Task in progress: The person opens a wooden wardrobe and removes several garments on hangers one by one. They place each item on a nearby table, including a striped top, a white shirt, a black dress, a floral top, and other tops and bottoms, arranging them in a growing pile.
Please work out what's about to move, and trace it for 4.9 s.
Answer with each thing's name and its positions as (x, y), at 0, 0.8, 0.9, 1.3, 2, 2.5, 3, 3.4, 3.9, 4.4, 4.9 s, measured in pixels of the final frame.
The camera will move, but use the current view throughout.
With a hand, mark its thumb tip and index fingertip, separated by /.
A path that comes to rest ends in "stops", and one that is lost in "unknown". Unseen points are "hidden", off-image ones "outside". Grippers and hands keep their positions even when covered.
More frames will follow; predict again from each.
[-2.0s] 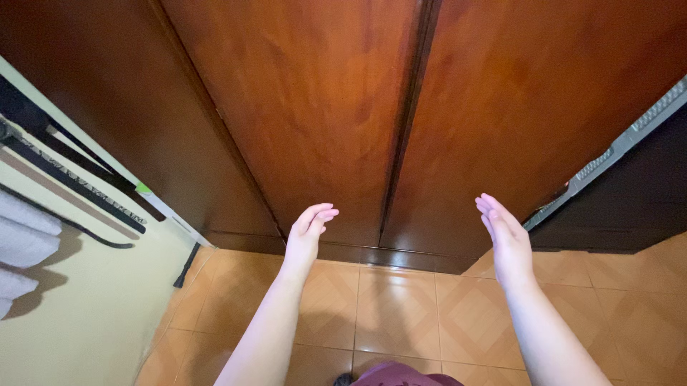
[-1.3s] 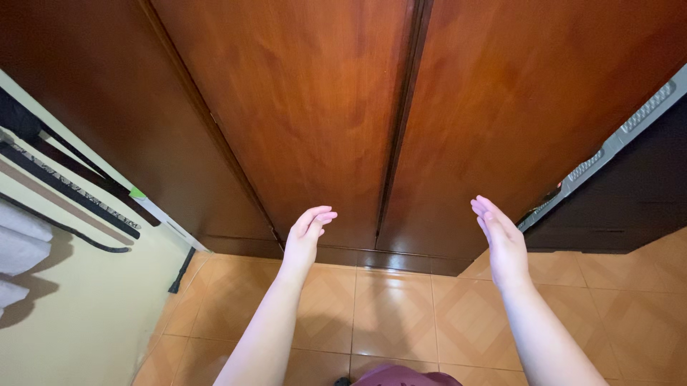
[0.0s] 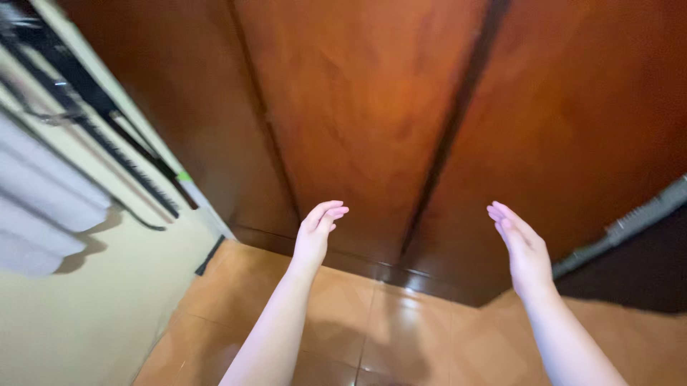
wooden wardrobe door with mirror: (569, 123) (569, 123) (569, 123) (569, 123) outside outside outside outside outside outside hidden
plain wooden wardrobe door: (354, 102) (354, 102) (354, 102) (354, 102) (354, 102) (354, 102) (354, 102) (354, 102) (354, 102) (354, 102) (374, 47)
left hand: (331, 213)/(340, 206) (240, 185)/(249, 173) (245, 182)/(255, 170) (304, 164)/(315, 155) (370, 172)/(378, 166) (386, 178)/(395, 173) (512, 212)/(523, 211) (583, 262)/(600, 265) (464, 210)/(472, 209) (368, 185)/(371, 183) (378, 195)/(380, 187)
right hand: (507, 220)/(496, 206) (435, 140)/(422, 126) (436, 140)/(425, 126) (477, 136)/(470, 118) (484, 90)/(475, 72) (476, 134)/(487, 139) outside outside outside (463, 64)/(491, 30) (454, 45)/(468, 39)

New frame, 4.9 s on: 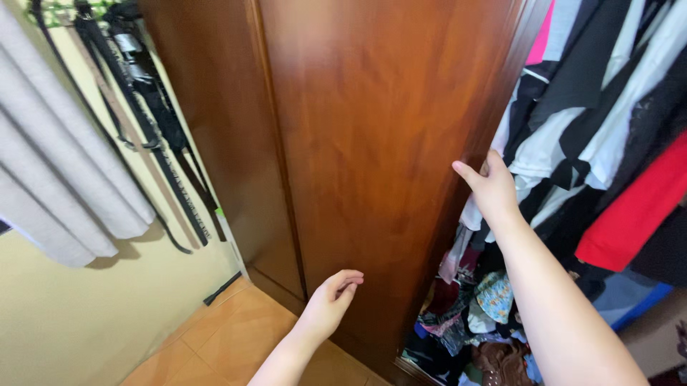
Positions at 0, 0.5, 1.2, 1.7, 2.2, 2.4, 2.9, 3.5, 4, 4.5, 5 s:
plain wooden wardrobe door: (381, 150) (279, 193) (189, 157) (186, 148) (165, 93) stops
black and white striped top on hanger: hidden hidden hidden hidden (330, 170) (330, 170) (330, 170) (330, 170) (330, 170) (337, 103) (344, 37)
left hand: (355, 286)/(361, 277) (315, 295)/(276, 248) (125, 262)/(116, 252) (138, 280)/(123, 280) (271, 267)/(267, 272) (304, 182)/(305, 184) outside outside outside outside outside
right hand: (455, 163)/(472, 159) (294, 281)/(305, 221) (157, 259)/(139, 216) (218, 225)/(201, 189) (337, 161)/(333, 123) (358, 117)/(350, 78) outside outside outside outside outside

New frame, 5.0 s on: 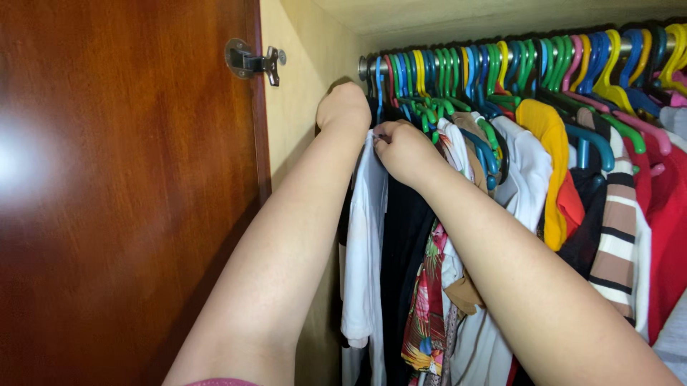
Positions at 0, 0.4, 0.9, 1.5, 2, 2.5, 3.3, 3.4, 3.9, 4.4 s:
black and white striped top on hanger: (346, 252) (347, 251) (340, 375) hidden hidden hidden hidden hidden hidden hidden
left hand: (351, 102)/(352, 101) (344, 98)/(347, 99) (308, 268)/(301, 263) unknown
right hand: (377, 141)/(378, 132) (377, 140)/(375, 135) (369, 162)/(364, 143) unknown

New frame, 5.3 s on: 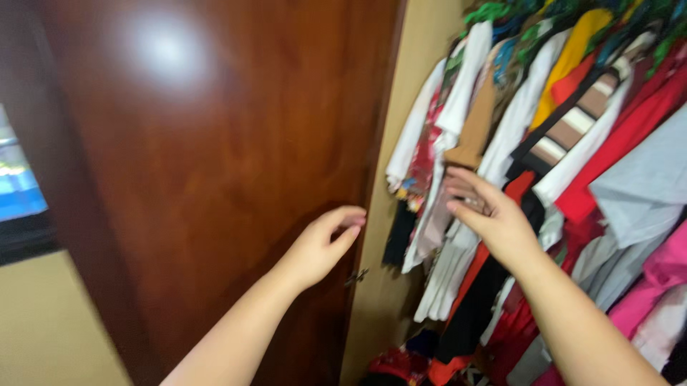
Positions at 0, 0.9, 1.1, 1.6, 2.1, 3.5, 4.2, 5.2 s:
white and pink shirt on blue hanger: (413, 134) (430, 173) (433, 157) (437, 146) (437, 136) outside hidden hidden
left hand: (357, 229)/(363, 215) (472, 82)/(478, 73) (463, 67)/(459, 46) (470, 33)/(474, 38) (467, 27)/(469, 30) outside unknown
right hand: (452, 208)/(452, 172) (477, 58)/(479, 49) (492, 62)/(494, 57) (487, 61)/(490, 58) (488, 66)/(492, 66) (105, 357)/(100, 344) outside unknown

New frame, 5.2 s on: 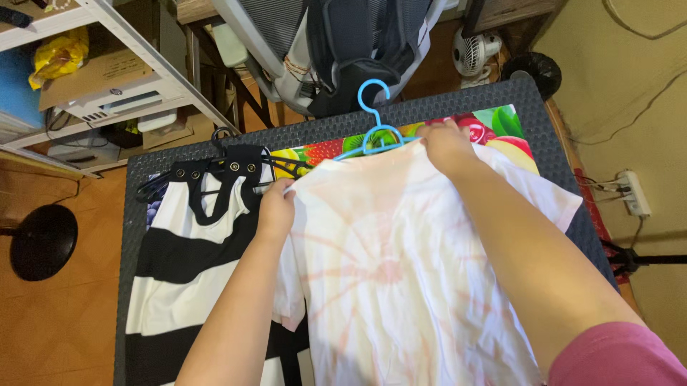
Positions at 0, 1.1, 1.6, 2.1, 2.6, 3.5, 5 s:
white and pink shirt on blue hanger: (403, 268) (404, 287) stops
left hand: (293, 192)/(291, 182) (358, 337)/(345, 300) outside unknown
right hand: (424, 141)/(419, 137) (455, 308)/(480, 280) outside unknown

